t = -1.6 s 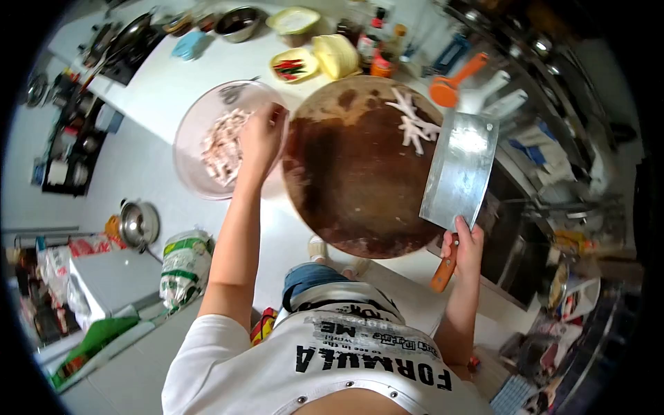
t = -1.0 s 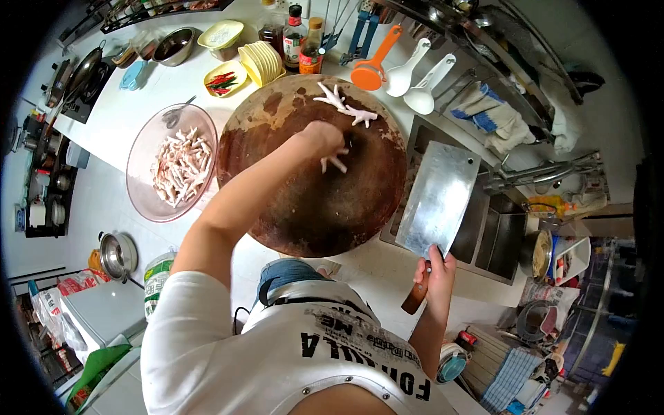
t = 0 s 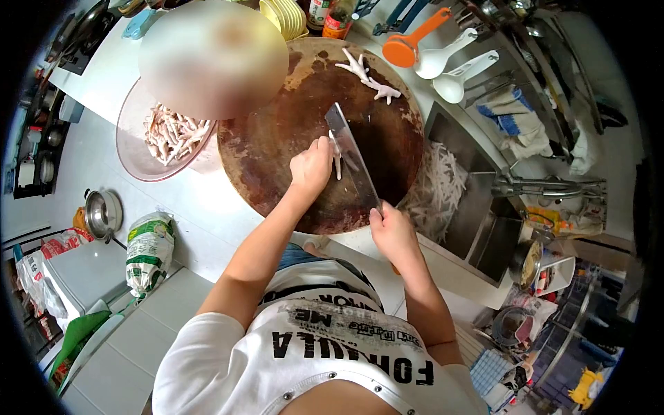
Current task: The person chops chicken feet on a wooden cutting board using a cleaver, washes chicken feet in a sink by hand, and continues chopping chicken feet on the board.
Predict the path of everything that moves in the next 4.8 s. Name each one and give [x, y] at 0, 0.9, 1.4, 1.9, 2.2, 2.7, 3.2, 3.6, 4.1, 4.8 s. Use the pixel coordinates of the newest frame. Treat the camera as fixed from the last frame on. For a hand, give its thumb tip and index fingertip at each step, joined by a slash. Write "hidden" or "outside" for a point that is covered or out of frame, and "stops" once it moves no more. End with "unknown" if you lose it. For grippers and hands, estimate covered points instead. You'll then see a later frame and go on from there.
steel cleaver with wooden handle: [356, 164] [335, 120] [339, 124] [347, 164] [347, 166] [327, 167] [313, 144] [335, 143] [316, 155] [313, 168]
raw chicken foot: [336, 154] [338, 149] [346, 159] [326, 166] [319, 173] [315, 170] [311, 163] [322, 151] [304, 164] [292, 162]
left hand: [332, 148]/[325, 148] [329, 150]/[326, 148] [340, 155]/[334, 157] [315, 162]/[309, 163] [307, 165]/[300, 166] [308, 167]/[304, 165] [307, 160]/[301, 159] [322, 159]/[316, 156] [297, 162]/[289, 163] [354, 131]/[355, 77]
right hand: [373, 210]/[376, 213] [357, 163]/[363, 173] [360, 173]/[366, 184] [366, 208]/[373, 218] [359, 213]/[365, 221] [338, 216]/[344, 226] [326, 196]/[328, 205] [342, 200]/[346, 217] [326, 204]/[331, 215] [316, 183]/[322, 192]

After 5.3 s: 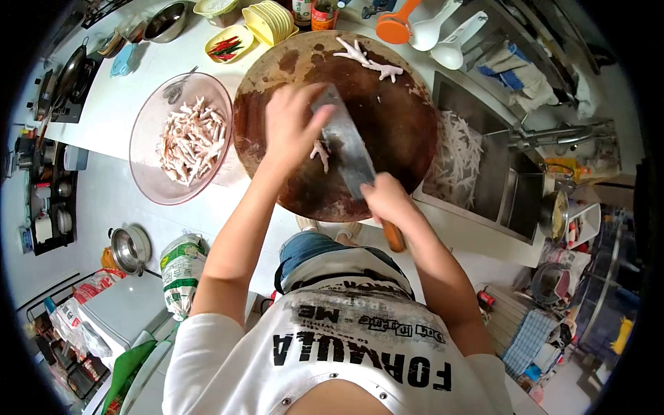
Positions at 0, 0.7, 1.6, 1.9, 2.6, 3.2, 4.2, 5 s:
steel cleaver with wooden handle: [348, 148] [370, 169] [474, 161] [484, 190] [386, 161] [377, 156] [366, 109] [369, 163]
raw chicken foot: [320, 151] [347, 145] hidden hidden hidden hidden hidden hidden
raw chicken foot: [354, 53] [354, 53] [352, 47] [320, 54] [357, 151] [355, 150] [373, 140] [349, 161]
left hand: [329, 107]/[322, 86] [362, 157]/[335, 141] [356, 64]/[360, 57] [351, 59]/[342, 55] [355, 151]/[343, 157] [353, 151]/[343, 155] [370, 143]/[359, 146] [340, 152]/[340, 144]
right hand: [364, 186]/[371, 201] [377, 198]/[383, 209] [467, 199]/[462, 206] [478, 222]/[470, 227] [399, 203]/[399, 205] [394, 199]/[394, 204] [391, 165]/[397, 173] [385, 213]/[386, 216]

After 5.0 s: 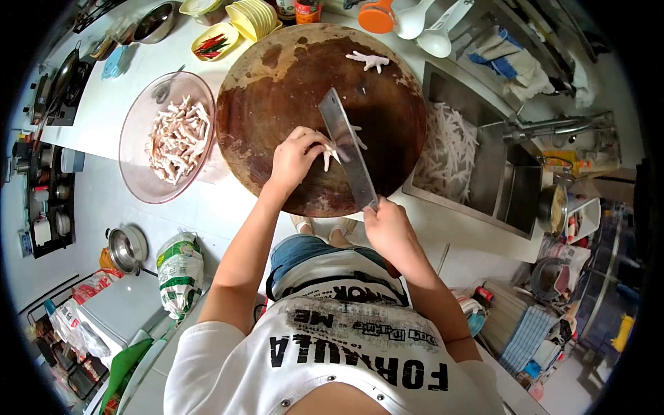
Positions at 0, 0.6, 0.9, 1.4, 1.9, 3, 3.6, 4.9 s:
steel cleaver with wooden handle: [351, 156] [334, 144] [317, 121] [332, 142] [343, 155] [374, 133] [342, 159] [450, 171]
raw chicken foot: [330, 154] [327, 150] [325, 145] [328, 155] [328, 155] [328, 155] [322, 120] hidden
raw chicken foot: [369, 61] [369, 61] [369, 61] [369, 61] [369, 61] [369, 61] [369, 61] [364, 95]
left hand: [321, 145]/[321, 137] [322, 145]/[322, 140] [320, 142]/[320, 138] [374, 115]/[374, 67] [390, 121]/[388, 91] [306, 137]/[302, 130] [336, 127]/[314, 112] [364, 91]/[350, 109]
right hand: [367, 207]/[370, 210] [349, 195]/[355, 202] [338, 174]/[341, 179] [339, 164]/[347, 172] [352, 184]/[357, 192] [382, 173]/[383, 183] [349, 188]/[356, 198] [452, 211]/[448, 222]

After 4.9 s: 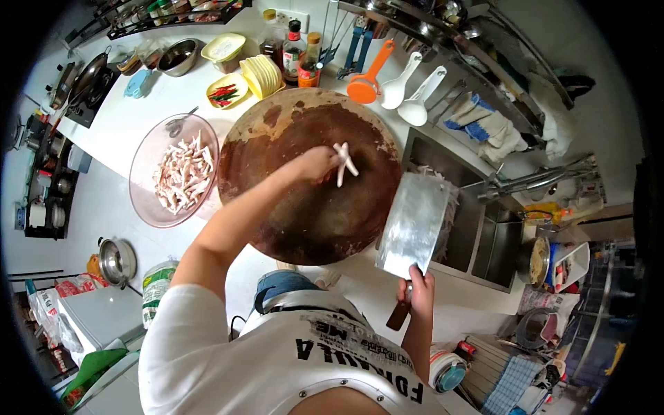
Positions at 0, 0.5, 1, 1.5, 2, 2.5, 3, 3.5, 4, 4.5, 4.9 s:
steel cleaver with wooden handle: [413, 230] [335, 211] [326, 205] [319, 179] [319, 170] [334, 212] [311, 220] [317, 207] [302, 202] [306, 196] [309, 186]
raw chicken foot: [343, 161] [317, 200] [322, 201] [323, 201] [326, 204] [307, 213] [305, 216] [308, 212] [310, 212] [312, 208] [296, 192]
left hand: [344, 158]/[331, 172] [312, 193]/[304, 191] [314, 197]/[311, 196] [316, 196]/[312, 197] [322, 197]/[317, 195] [299, 210]/[293, 211] [299, 213]/[295, 213] [301, 210]/[298, 209] [303, 214]/[297, 213] [307, 207]/[301, 208] [273, 157]/[261, 156]
right hand: [412, 266]/[409, 275] [349, 251]/[349, 250] [341, 250]/[344, 244] [335, 220]/[341, 229] [338, 220]/[343, 229] [350, 252]/[355, 260] [327, 267]/[333, 267] [329, 250]/[334, 260] [319, 245]/[325, 242] [325, 236]/[327, 237] [328, 230]/[333, 237]

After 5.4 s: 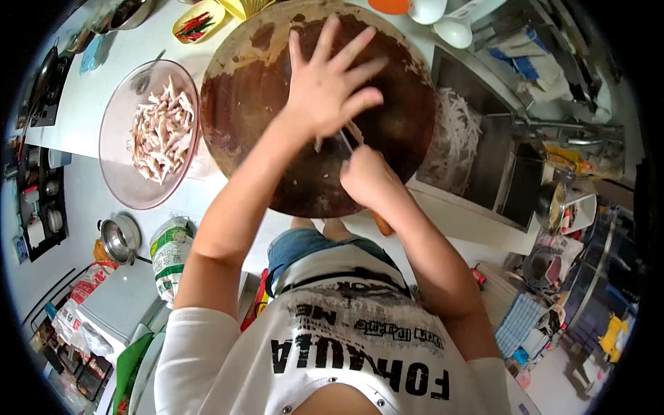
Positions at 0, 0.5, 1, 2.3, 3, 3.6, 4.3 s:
steel cleaver with wooden handle: [343, 140] [322, 135] [346, 112] [378, 185] [374, 162] [395, 163] [218, 169]
raw chicken foot: [320, 143] [320, 143] [315, 125] [312, 134] [337, 133] [332, 134] [135, 128]
left hand: [382, 99]/[380, 58] [369, 96]/[373, 47] [315, 134]/[310, 123] [303, 136]/[301, 126] [329, 138]/[321, 129] [307, 138]/[301, 135] [150, 140]/[135, 122]
right hand: [343, 165]/[353, 171] [340, 168]/[346, 174] [361, 161]/[366, 173] [402, 228]/[411, 247] [385, 197]/[387, 205] [402, 197]/[402, 211] [235, 198]/[245, 211]

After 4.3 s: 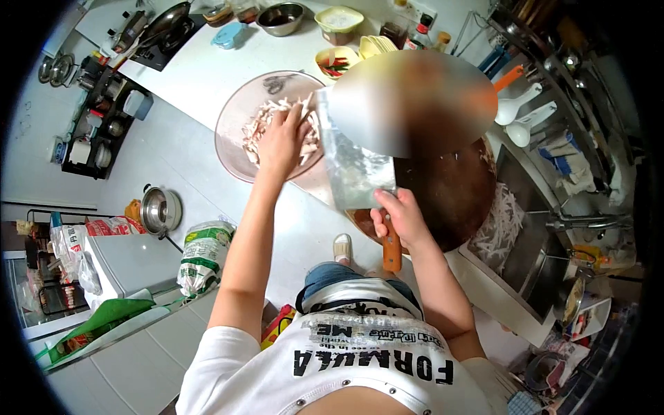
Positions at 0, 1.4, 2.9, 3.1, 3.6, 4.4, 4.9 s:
steel cleaver with wooden handle: [361, 171] [431, 170] [431, 170] [431, 170] [431, 170] [443, 194] [458, 161]
handful of raw chicken feet: hidden [524, 204] [551, 238] [562, 204] [454, 121] [460, 143] [460, 143]
raw chicken foot: hidden hidden hidden hidden [385, 122] [380, 135] [398, 178]
left hand: [309, 126]/[300, 107] [500, 191]/[492, 180] [529, 233]/[525, 217] [529, 196]/[523, 176] [435, 121]/[426, 107] [386, 120]/[373, 119] [396, 170]/[387, 174]
right hand: [375, 192]/[375, 206] [514, 211]/[513, 213] [535, 229]/[528, 219] [534, 191]/[528, 180] [449, 130]/[452, 123] [480, 254]/[476, 231] [469, 213]/[467, 201]

